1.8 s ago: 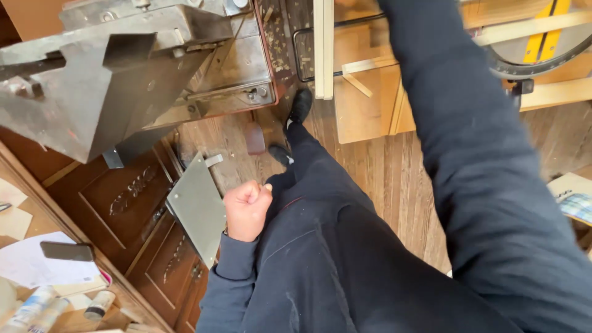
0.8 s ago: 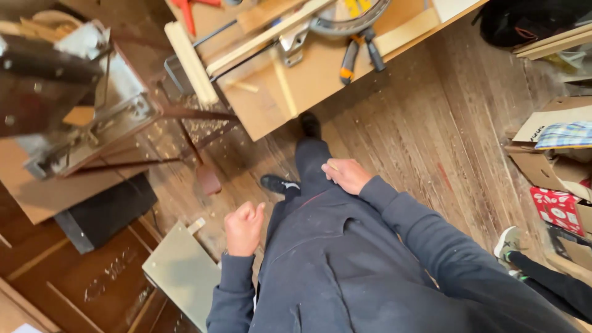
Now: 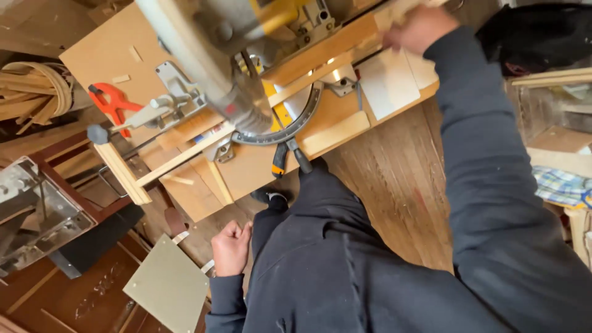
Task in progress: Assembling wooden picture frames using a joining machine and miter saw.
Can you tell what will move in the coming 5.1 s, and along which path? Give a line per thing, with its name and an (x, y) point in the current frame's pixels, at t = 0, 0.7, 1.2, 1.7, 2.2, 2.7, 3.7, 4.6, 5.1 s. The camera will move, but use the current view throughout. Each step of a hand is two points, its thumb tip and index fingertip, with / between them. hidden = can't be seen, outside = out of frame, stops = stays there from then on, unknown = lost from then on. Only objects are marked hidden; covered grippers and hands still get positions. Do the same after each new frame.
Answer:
long wooden moulding strip: (375, 39) (396, 46) (407, 49) (381, 81) (351, 150) (323, 186) (338, 185) (323, 199) (313, 209)
small wooden offcut: (348, 139) (433, 45) (449, 35) (473, 41) (423, 140) (313, 223) hidden (310, 230) (263, 203)
left hand: (250, 221)/(236, 238) (230, 168)/(225, 164) (207, 154)/(211, 152) (256, 158)/(248, 144) (261, 190)/(255, 180) (256, 210)/(249, 214) (245, 217)/(244, 206) (254, 230)/(250, 219) (229, 237)/(225, 234)
right hand: (388, 20)/(392, 27) (418, 39)/(420, 38) (438, 31)/(430, 40) (460, 44)/(452, 57) (417, 143)/(415, 146) (305, 226)/(302, 223) (310, 227)/(297, 219) (303, 235)/(298, 231) (263, 209)/(257, 202)

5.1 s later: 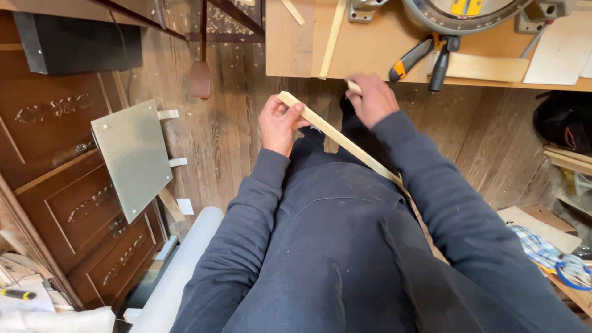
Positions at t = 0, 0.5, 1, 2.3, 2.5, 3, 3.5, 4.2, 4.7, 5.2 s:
long wooden moulding strip: (346, 142) (311, 146) (319, 151) (278, 143) (260, 137) (144, 109) (134, 61) outside outside outside
shorter wooden strip: (333, 39) (341, 30) (304, 93) (264, 122) (244, 118) (122, 92) (54, 79) hidden hidden hidden
small wooden offcut: (354, 87) (328, 54) (349, 112) (302, 141) (276, 143) (159, 112) (73, 95) outside outside outside
left hand: (300, 105)/(295, 100) (250, 112)/(246, 104) (261, 105)/(257, 93) (242, 111)/(234, 100) (224, 108)/(218, 98) (111, 89)/(106, 82) (70, 91)/(76, 76) outside outside outside
right hand: (350, 94)/(349, 83) (324, 62)/(333, 50) (327, 117)/(326, 101) (283, 149)/(284, 125) (265, 150)/(263, 123) (157, 119)/(141, 90) (78, 80)/(62, 67) outside outside outside

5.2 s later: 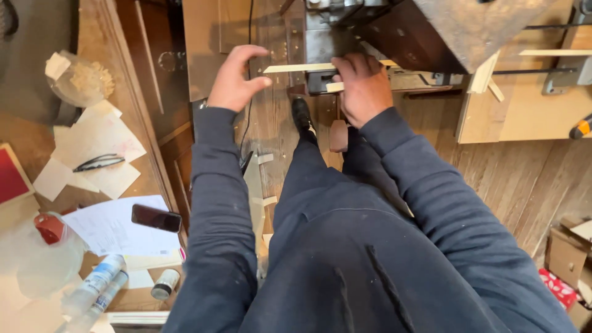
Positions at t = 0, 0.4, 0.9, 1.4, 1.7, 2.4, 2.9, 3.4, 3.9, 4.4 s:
long wooden moulding strip: (379, 64) (377, 71) (372, 72) (372, 70) (367, 72) (369, 67) (368, 65) stops
small wooden offcut: (335, 87) (331, 87) (326, 83) (323, 83) (324, 84) (310, 78) (308, 31) (308, 52) (312, 64) (331, 60)
left hand: (268, 83)/(267, 57) (270, 84)/(261, 69) (270, 80)/(262, 72) (263, 79)/(257, 73) (255, 77)/(249, 73) (303, 79)/(306, 69) (307, 42)/(298, 29) (297, 54)/(292, 48) (314, 63)/(311, 56) (319, 64)/(320, 56)
right hand: (339, 79)/(333, 60) (335, 84)/(330, 70) (333, 91)/(323, 71) (330, 88)/(321, 70) (330, 90)/(321, 69) (324, 94)/(324, 64) (330, 93)/(326, 63) (331, 91)/(324, 60) (329, 88)/(321, 59) (351, 136)/(351, 115)

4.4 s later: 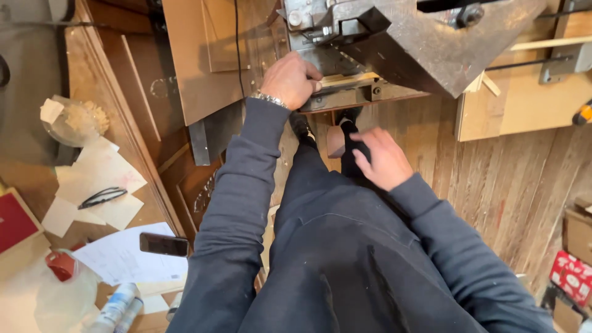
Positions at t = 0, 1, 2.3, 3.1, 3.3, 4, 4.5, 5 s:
long wooden moulding strip: (365, 77) (364, 81) (406, 80) (336, 95) (347, 94) (357, 88) (362, 87) (356, 87)
small mitred wooden stick: (490, 84) hidden (480, 85) (439, 68) hidden hidden hidden hidden
left hand: (317, 85)/(317, 77) (317, 90)/(323, 79) (313, 91)/(312, 82) (323, 97)/(327, 83) (323, 97)/(332, 87) (328, 94)/(332, 84) (333, 92)/(333, 83) (334, 89)/(334, 80)
right hand: (356, 153)/(354, 133) (469, 55)/(474, 52) (500, 93)/(514, 83) (482, 66)/(484, 60) (451, 69)/(450, 58) (443, 81)/(439, 67) (447, 79)/(451, 68) (434, 80)/(432, 67)

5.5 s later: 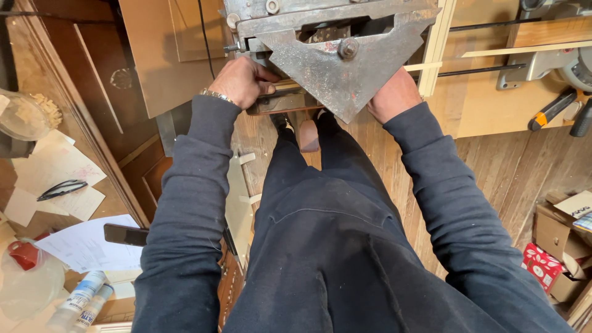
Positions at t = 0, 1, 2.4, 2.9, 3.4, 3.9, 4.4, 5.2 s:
long wooden moulding strip: (292, 85) (303, 84) (279, 88) (281, 88) (283, 87) (287, 86) (288, 87) (341, 77)
left hand: (272, 88)/(273, 78) (272, 89)/(273, 77) (262, 91)/(262, 80) (260, 91)/(260, 79) (259, 92)/(259, 78) (258, 92)/(258, 78) (259, 91)/(259, 77) (256, 96)/(260, 85)
right hand: (361, 87)/(359, 76) (357, 85)/(364, 66) (336, 80)/(349, 50) (344, 83)/(353, 58) (345, 81)/(350, 63) (343, 81)/(358, 58) (345, 85)/(357, 59) (337, 84)/(355, 67)

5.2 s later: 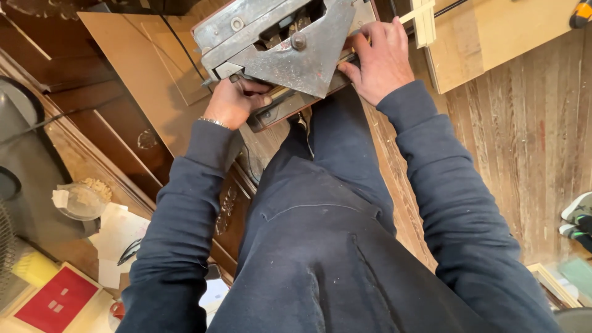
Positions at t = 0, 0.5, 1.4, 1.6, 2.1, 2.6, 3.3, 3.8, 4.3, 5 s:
long wooden moulding strip: (344, 58) (344, 56) (344, 55) (344, 55) (351, 55) (295, 88) (295, 89) (296, 88) (294, 88) (290, 89)
right hand: (341, 66)/(356, 44) (344, 66)/(359, 43) (346, 65)/(364, 40) (349, 65)/(364, 41) (349, 64)/(365, 42) (351, 68)/(359, 40) (349, 70)/(358, 37) (353, 70)/(360, 43) (356, 68)/(357, 42) (348, 74)/(358, 48)

